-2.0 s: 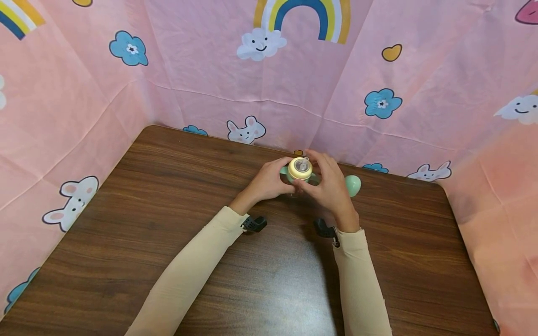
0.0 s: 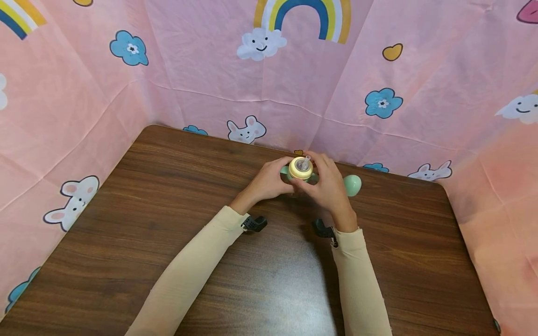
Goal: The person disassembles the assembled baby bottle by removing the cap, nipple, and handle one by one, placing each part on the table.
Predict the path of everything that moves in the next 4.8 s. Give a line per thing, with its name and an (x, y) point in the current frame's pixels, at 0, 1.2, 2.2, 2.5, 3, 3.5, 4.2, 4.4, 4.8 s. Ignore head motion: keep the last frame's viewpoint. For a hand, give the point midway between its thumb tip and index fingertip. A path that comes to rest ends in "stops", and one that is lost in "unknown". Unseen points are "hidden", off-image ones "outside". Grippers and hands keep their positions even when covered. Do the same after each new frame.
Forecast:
yellow collar with clear nipple: (301, 167) (301, 168) (300, 168) (301, 168) (301, 167) (301, 165) (322, 159) (326, 161) (326, 166)
right hand: (289, 166) (289, 165) (289, 167) (289, 166) (290, 165) (291, 165) (312, 158) (317, 159) (317, 165)

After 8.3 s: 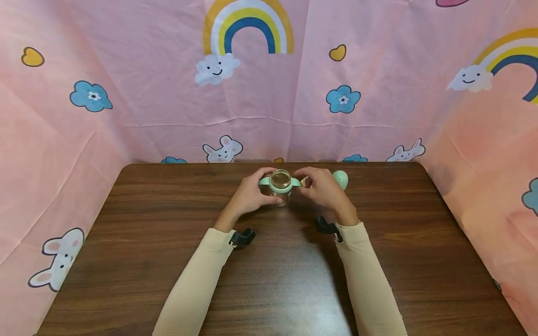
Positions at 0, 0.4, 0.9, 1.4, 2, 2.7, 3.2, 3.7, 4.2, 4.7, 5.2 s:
mint green bottle handle ring: (281, 183) (280, 182) (280, 181) (281, 180) (281, 180) (281, 179) (282, 179) (282, 179) (281, 179) (285, 174) (298, 165)
right hand: (287, 182) (286, 182) (287, 181) (288, 180) (288, 181) (289, 181) (288, 179) (288, 181) (288, 181) (291, 177) (305, 172)

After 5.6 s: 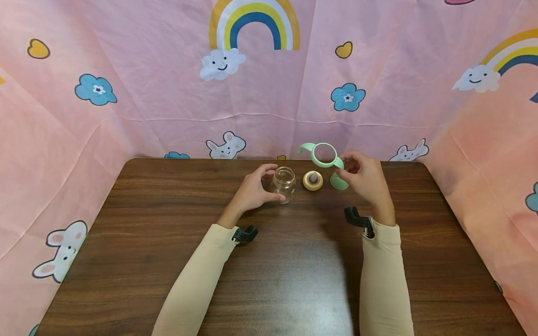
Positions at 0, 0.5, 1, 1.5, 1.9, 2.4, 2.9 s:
mint green bottle handle ring: (324, 155) (353, 158) (366, 168) (366, 173) stops
right hand: (328, 166) (353, 171) (363, 180) (363, 187) (360, 191) (359, 191) (364, 181)

